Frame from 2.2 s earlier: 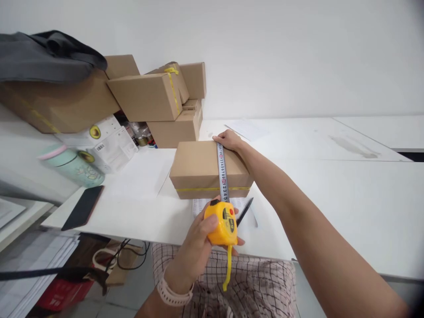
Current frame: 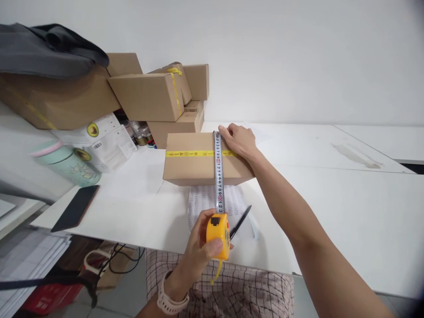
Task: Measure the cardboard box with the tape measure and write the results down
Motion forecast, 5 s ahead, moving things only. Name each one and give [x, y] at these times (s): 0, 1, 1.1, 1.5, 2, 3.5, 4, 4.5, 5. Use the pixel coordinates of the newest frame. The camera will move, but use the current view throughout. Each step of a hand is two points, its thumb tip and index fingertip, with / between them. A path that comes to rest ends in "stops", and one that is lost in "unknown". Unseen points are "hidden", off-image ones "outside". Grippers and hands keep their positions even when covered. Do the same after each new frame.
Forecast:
cardboard box with yellow tape stripe: [207, 159] [208, 184] [210, 184] [210, 167] [209, 162] stops
yellow tape measure: [218, 236] [153, 218] [157, 217] [170, 195] [210, 293] [205, 209] stops
black pen: [240, 222] [240, 222] [240, 222] [240, 222] [240, 222] [259, 220] [252, 227] [256, 228] [245, 231]
left hand: [224, 241]/[219, 215] [139, 218]/[149, 207] [143, 217]/[153, 207] [169, 194]/[166, 187] outside/[221, 267] [236, 263]/[235, 239] stops
right hand: [219, 126]/[226, 138] [244, 157]/[243, 157] [252, 162]/[249, 162] [245, 159]/[243, 161] [287, 181]/[270, 177] [262, 226]/[259, 217] [233, 218]/[237, 225] [236, 219]/[240, 225] [232, 221]/[236, 222]

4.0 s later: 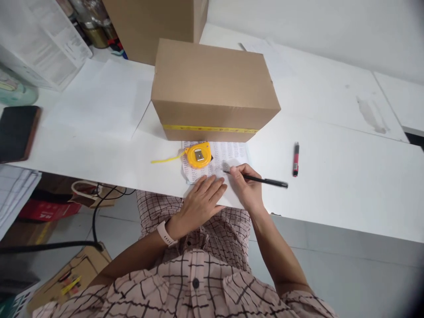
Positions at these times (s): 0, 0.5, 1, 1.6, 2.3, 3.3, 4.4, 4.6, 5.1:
black pen: [257, 179] [260, 180] [246, 182] [257, 173] [254, 175] [258, 175] stops

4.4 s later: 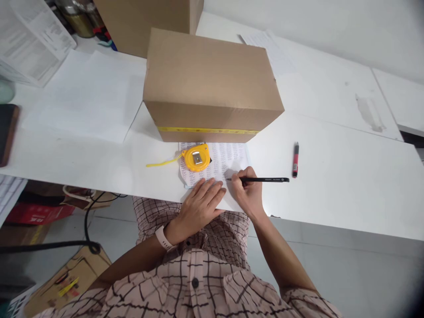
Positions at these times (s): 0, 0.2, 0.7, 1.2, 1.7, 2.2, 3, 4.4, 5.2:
yellow tape measure: [197, 158] [197, 158] [197, 158] [197, 158] [218, 180] [204, 135] [95, 50] [236, 189] [134, 149]
black pen: [259, 179] [261, 180] [262, 179] [247, 172] [243, 176] stops
left hand: [226, 208]/[224, 190] [226, 208]/[224, 190] [226, 208]/[225, 190] [213, 189]/[214, 178] [219, 182]/[217, 159] [197, 126]/[196, 99] [75, 7]/[95, 36] [242, 184]/[242, 160] [132, 152]/[126, 120]
right hand: [234, 175]/[240, 182] [236, 174]/[240, 181] [235, 174]/[240, 182] [255, 167]/[246, 159] [259, 164]/[244, 157] [274, 117]/[269, 118] [256, 63]/[262, 74] [220, 23]/[225, 45] [308, 44]/[266, 61]

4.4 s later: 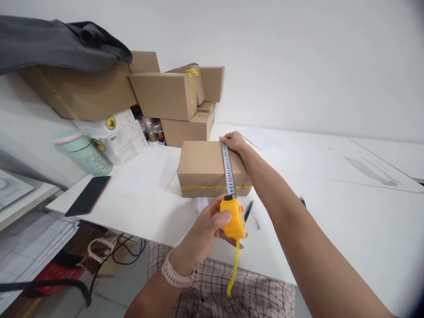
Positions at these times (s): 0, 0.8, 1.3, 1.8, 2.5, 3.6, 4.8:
cardboard box with yellow tape stripe: [212, 168] [212, 168] [223, 162] [222, 156] [220, 154] [214, 168] [214, 168]
yellow tape measure: [233, 218] [178, 197] [185, 165] [228, 228] [230, 223] [219, 249] [215, 226]
black pen: [248, 211] [248, 211] [248, 211] [248, 211] [248, 211] [248, 211] [252, 223]
left hand: [233, 212]/[238, 205] [179, 198]/[176, 183] [191, 167]/[186, 155] [231, 233]/[227, 210] [233, 229]/[228, 206] [220, 267]/[220, 230] [218, 242]/[212, 208]
right hand: [223, 139]/[226, 145] [264, 147]/[250, 150] [247, 135]/[250, 148] [240, 122]/[242, 141] [229, 128]/[239, 138] [243, 165]/[239, 165] [250, 218]/[248, 212]

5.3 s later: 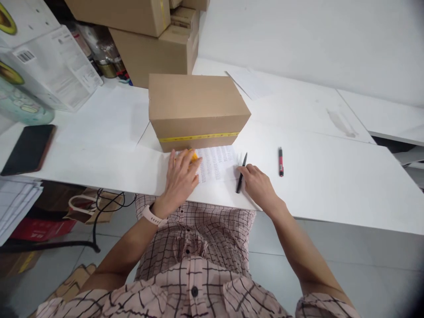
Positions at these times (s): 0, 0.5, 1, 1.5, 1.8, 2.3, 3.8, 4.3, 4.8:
left hand: [199, 174]/[203, 163] [217, 203]/[219, 187] [217, 204]/[219, 190] stops
right hand: [250, 176]/[238, 172] [234, 171]/[229, 167] [225, 171]/[228, 173] [217, 173]/[219, 177] [218, 171]/[222, 174] [216, 175]/[222, 181] stops

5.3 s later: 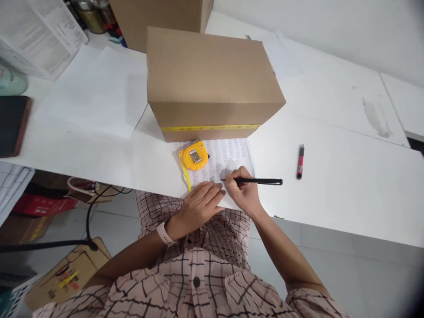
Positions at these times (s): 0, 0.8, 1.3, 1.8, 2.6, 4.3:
yellow tape measure: [195, 156] [195, 156] [195, 156] [195, 156] [225, 174] [98, 52]
black pen: [252, 181] [254, 180] [255, 179] [278, 171] [246, 168] [246, 168]
left hand: [226, 206]/[225, 192] [226, 206]/[225, 192] [226, 207]/[225, 192] [227, 207]/[225, 194] [229, 175]/[225, 151] [92, 3]/[114, 43]
right hand: [227, 176]/[234, 183] [228, 176]/[235, 183] [228, 175]/[236, 183] [264, 154]/[259, 150] [269, 151]/[248, 148] [253, 56]/[262, 74]

